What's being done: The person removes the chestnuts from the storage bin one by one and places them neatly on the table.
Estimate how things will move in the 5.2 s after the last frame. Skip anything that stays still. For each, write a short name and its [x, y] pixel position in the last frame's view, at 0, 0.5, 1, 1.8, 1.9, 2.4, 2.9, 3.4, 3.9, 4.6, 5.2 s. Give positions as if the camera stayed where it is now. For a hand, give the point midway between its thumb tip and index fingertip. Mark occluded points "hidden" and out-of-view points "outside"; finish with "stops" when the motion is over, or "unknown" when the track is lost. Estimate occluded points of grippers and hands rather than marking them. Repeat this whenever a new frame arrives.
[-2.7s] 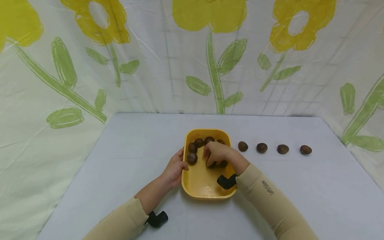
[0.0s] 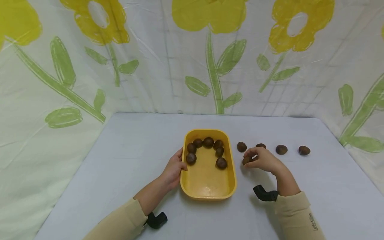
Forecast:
brown chestnut: [191, 159] [191, 159] [191, 159] [191, 159] [191, 159] [191, 159] [191, 159] [191, 158] [190, 160] [195, 158] [209, 149]
right hand: [242, 162] [240, 167] [239, 166] [230, 146] [225, 145] [202, 146] [191, 154] [187, 159] [186, 163] [191, 158] [203, 149]

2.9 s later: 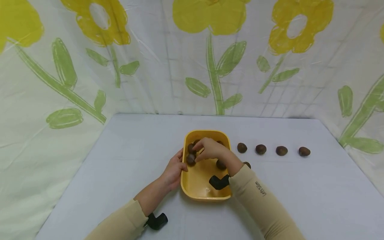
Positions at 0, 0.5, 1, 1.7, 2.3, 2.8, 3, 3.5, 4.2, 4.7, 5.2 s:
brown chestnut: [191, 159] [191, 159] [190, 160] [195, 159] [209, 150] [232, 145] [241, 144] [257, 150] [268, 164] [267, 166] [267, 167]
right hand: [191, 155] [187, 159] [186, 163] [191, 159] [203, 150] [228, 143] [236, 142] [252, 149] [262, 163] [260, 166] [261, 168]

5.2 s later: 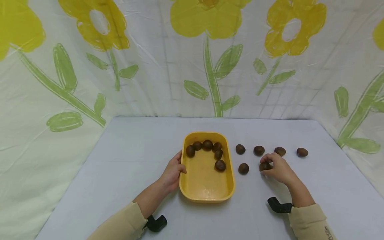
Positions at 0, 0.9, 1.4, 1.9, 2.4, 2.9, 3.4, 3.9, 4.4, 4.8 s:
brown chestnut: [190, 151] [190, 151] [190, 151] [190, 151] [190, 151] [190, 151] [190, 151] [190, 150] [195, 146] [212, 139]
right hand: [259, 169] [258, 169] [257, 164] [233, 149] [201, 144] [186, 152] [185, 153] [185, 153] [189, 149] [206, 140]

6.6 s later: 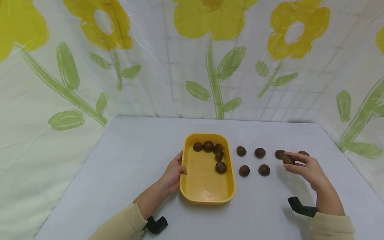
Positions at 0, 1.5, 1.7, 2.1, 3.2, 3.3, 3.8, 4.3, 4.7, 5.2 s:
brown chestnut: [288, 160] [287, 170] stops
brown chestnut: [221, 167] [221, 167] [221, 167] [221, 167] [221, 167] [221, 167] [221, 167] [212, 166] [206, 161] [212, 152]
right hand: [281, 160] [281, 170] [281, 169] [283, 162] [232, 145] [225, 146] [207, 159] [205, 168] [202, 166] [205, 155]

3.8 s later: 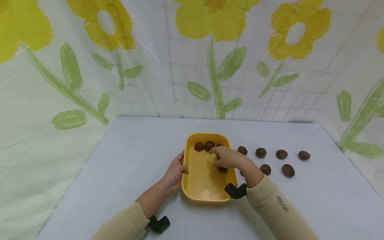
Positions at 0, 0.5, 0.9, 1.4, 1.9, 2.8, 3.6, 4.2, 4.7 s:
brown chestnut: [222, 168] [214, 165] [208, 161] [214, 151] [239, 148] hidden hidden [312, 170] [312, 172]
right hand: [208, 159] [206, 167] [203, 166] [206, 155] [232, 149] [278, 152] [298, 168] [304, 168] [302, 170]

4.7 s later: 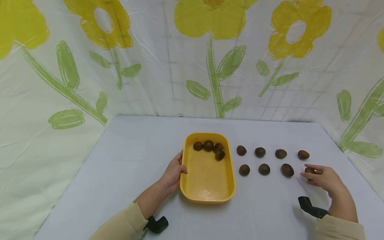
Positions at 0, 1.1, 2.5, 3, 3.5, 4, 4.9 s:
right hand: [302, 170] [306, 170] [247, 137] [206, 136] [193, 143] [189, 151] [187, 150]

